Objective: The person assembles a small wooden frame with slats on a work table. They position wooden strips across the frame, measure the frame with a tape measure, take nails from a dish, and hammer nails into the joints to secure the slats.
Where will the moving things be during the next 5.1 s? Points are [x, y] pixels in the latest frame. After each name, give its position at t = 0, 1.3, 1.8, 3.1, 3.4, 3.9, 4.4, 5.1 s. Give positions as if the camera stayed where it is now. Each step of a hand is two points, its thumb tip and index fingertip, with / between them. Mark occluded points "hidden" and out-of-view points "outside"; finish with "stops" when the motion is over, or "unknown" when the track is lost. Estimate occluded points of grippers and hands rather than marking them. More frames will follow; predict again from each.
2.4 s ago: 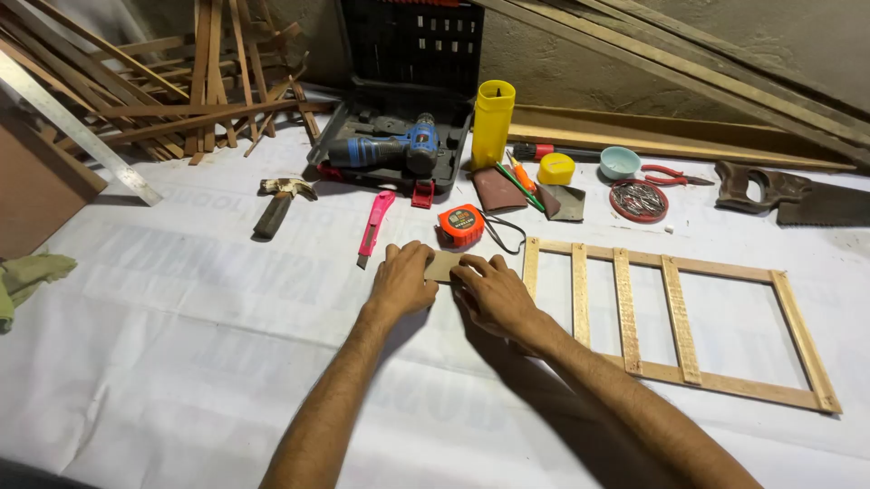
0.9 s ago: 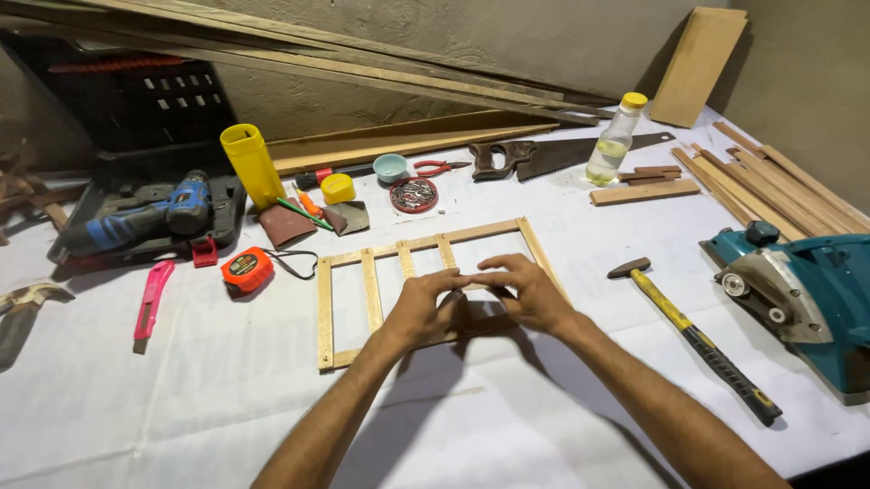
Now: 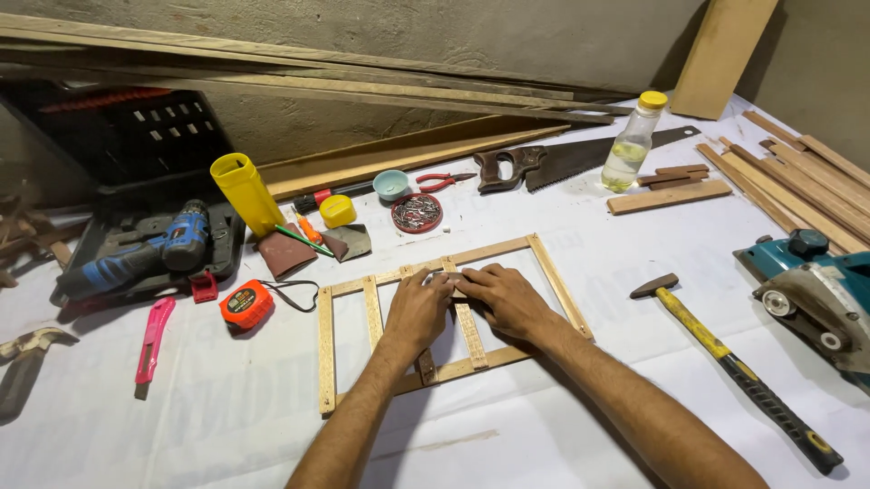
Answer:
folded tan sandpaper: [447, 278] [454, 290] [466, 335] [460, 304] [454, 280] [429, 278] [272, 339] [253, 354]
left hand: [444, 297]/[450, 285] [433, 311]/[441, 310] [445, 362]/[455, 341] [442, 332]/[451, 308] [435, 300]/[441, 290] [418, 299]/[414, 283] [230, 351]/[219, 358] [239, 342]/[218, 325]
right hand: [470, 307]/[454, 282] [471, 312]/[455, 294] [488, 360]/[470, 337] [484, 321]/[467, 301] [475, 296]/[460, 275] [458, 270]/[423, 264] [283, 332]/[275, 318] [308, 312]/[314, 291]

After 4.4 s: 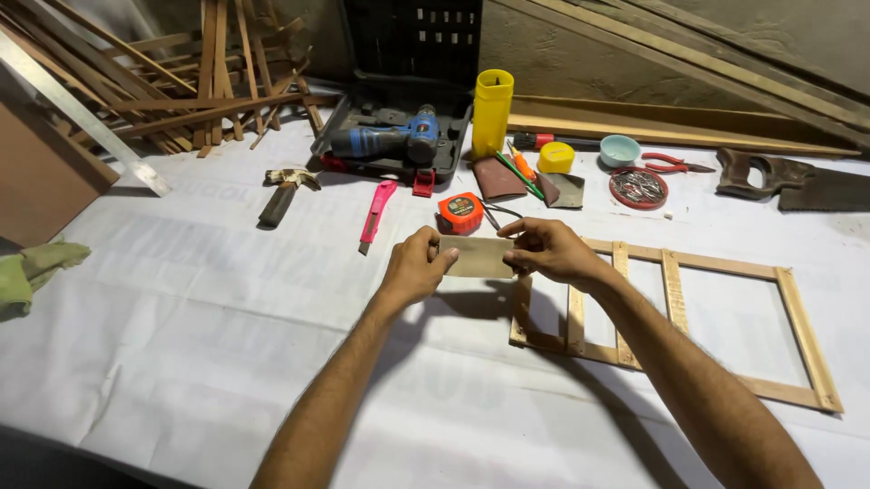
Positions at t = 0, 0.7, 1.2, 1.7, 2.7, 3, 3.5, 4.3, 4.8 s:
folded tan sandpaper: [476, 257] [455, 263] [443, 266] [443, 266] [443, 266] [443, 266] [443, 266] [453, 271] [432, 275]
slatted wooden frame: [666, 321] [666, 321] [666, 321] [645, 304] [655, 296] stops
left hand: [455, 251]/[440, 254] [462, 247]/[450, 225] [631, 281]/[624, 262] [624, 299]/[595, 285] [625, 284]/[601, 271] [627, 283]/[602, 272] [629, 283]/[604, 268] [452, 284]/[441, 255] [436, 262]/[429, 259]
right hand: [506, 254]/[498, 240] [526, 246]/[532, 231] [717, 292]/[726, 276] [782, 327]/[803, 307] [678, 360]/[671, 327] [679, 360]/[673, 335] [677, 361]/[672, 344] [503, 318]/[503, 303] [471, 267]/[475, 240]

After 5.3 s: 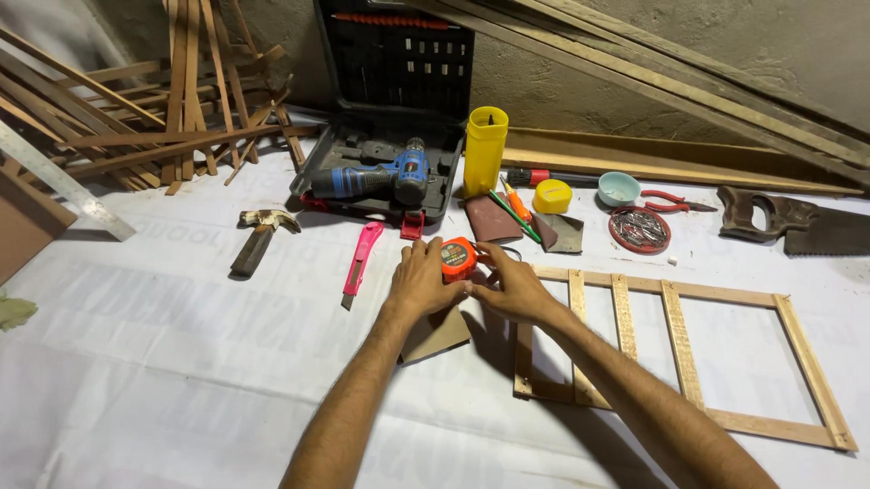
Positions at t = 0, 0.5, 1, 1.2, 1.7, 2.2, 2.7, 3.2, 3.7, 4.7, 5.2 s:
orange tape measure: [457, 258] [530, 263] [760, 357] [838, 394] [793, 375] [788, 388] [785, 381] [726, 372] [727, 372] [701, 340] [653, 322]
left hand: [467, 294]/[436, 242] [547, 295]/[516, 244] [743, 405]/[700, 340] [721, 354]/[699, 354] [660, 353]/[644, 348] [662, 362]/[645, 355] [660, 359]/[650, 351] [606, 347]/[598, 339] [608, 347]/[599, 342] [539, 313]/[537, 299] [540, 326]/[537, 287]
right hand: [465, 291]/[476, 245] [515, 293]/[533, 224] [765, 389]/[741, 325] [829, 408]/[798, 384] [782, 397]/[766, 367] [769, 407]/[757, 375] [772, 407]/[767, 378] [709, 385]/[705, 360] [710, 385]/[703, 360] [684, 350]/[684, 332] [633, 326]/[638, 314]

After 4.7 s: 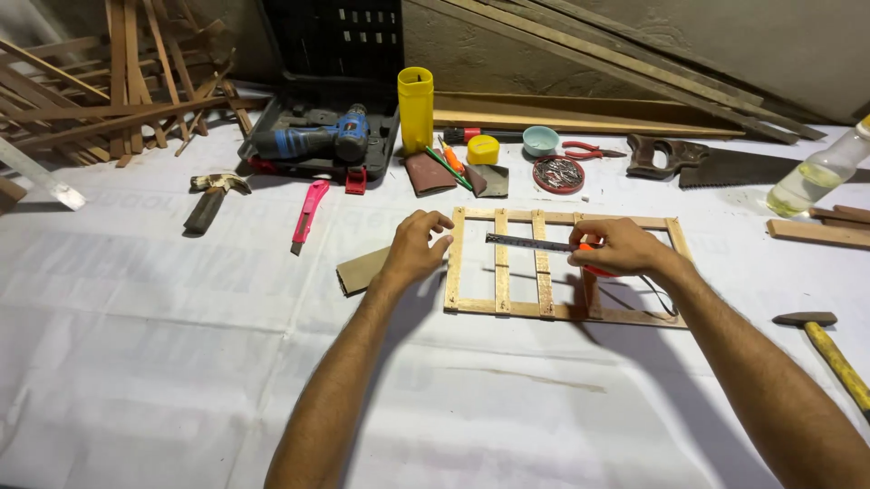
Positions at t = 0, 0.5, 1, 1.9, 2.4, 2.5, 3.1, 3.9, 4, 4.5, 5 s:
orange tape measure: [593, 257] [562, 252] [564, 256] [434, 228] [371, 231] stops
left hand: [451, 238]/[449, 228] [455, 252]/[453, 220] [457, 258]/[458, 228] [374, 247]/[371, 241] [337, 232]/[341, 222] [339, 234]/[342, 222] [342, 230]/[335, 214] [558, 292]/[560, 271] [560, 297]/[563, 276] [558, 297]/[553, 285] [559, 295]/[558, 283]
right hand: [572, 261]/[576, 249] [538, 251]/[546, 243] [541, 256]/[544, 247] [413, 240]/[425, 211] [351, 254]/[348, 211] [351, 255]/[349, 212] [390, 236]/[393, 202] [611, 318]/[616, 295] [617, 332]/[621, 306] [622, 339]/[618, 321] [626, 344]/[625, 328]

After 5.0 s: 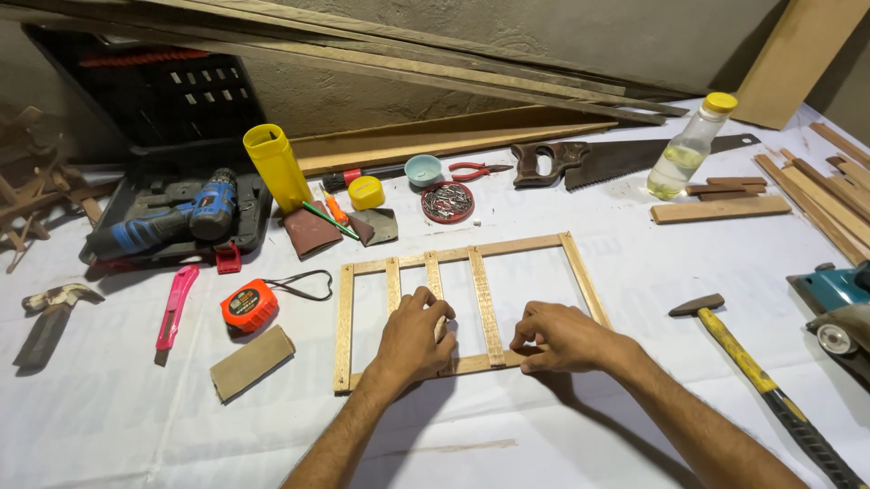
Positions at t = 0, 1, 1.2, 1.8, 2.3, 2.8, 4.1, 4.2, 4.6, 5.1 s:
left hand: [450, 334]/[448, 320] [842, 298]/[813, 250] outside outside outside outside outside outside outside outside
right hand: [524, 373]/[523, 353] outside outside outside outside outside outside outside outside outside

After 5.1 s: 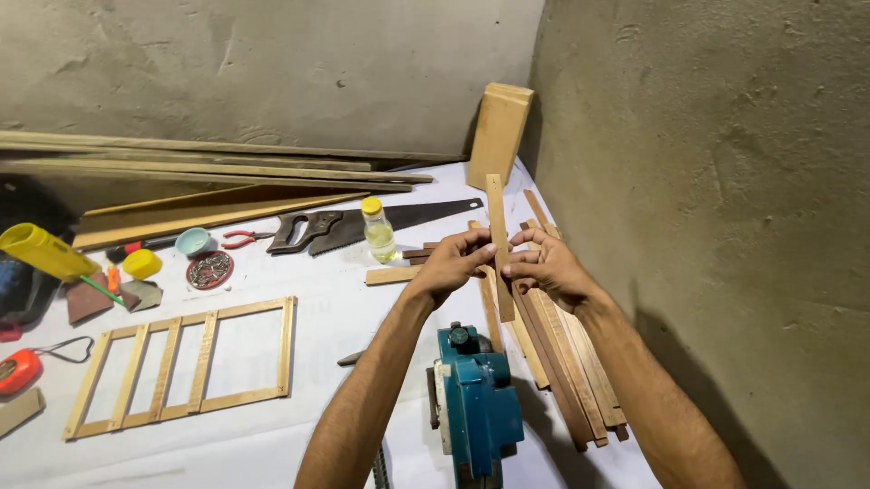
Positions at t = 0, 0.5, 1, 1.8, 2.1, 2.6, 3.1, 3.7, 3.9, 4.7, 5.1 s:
short light wooden slat: [500, 247] [361, 244] [269, 238] [181, 353] [103, 380] [22, 381] outside [22, 376] [14, 397] outside outside
left hand: [495, 248]/[503, 242] [375, 246]/[389, 235] [300, 245]/[318, 234] [226, 333]/[253, 312] [159, 355]/[185, 331] [91, 353]/[112, 339] [67, 343]/[80, 336] [99, 356]/[120, 346] [102, 365]/[125, 355] outside outside/[10, 345]
right hand: [509, 267]/[513, 245] [391, 261]/[394, 243] [312, 258]/[321, 246] [245, 353]/[253, 335] [190, 369]/[199, 355] [114, 379]/[126, 368] [86, 364]/[93, 358] [100, 390]/[118, 383] [86, 407]/[98, 400] outside outside/[5, 419]

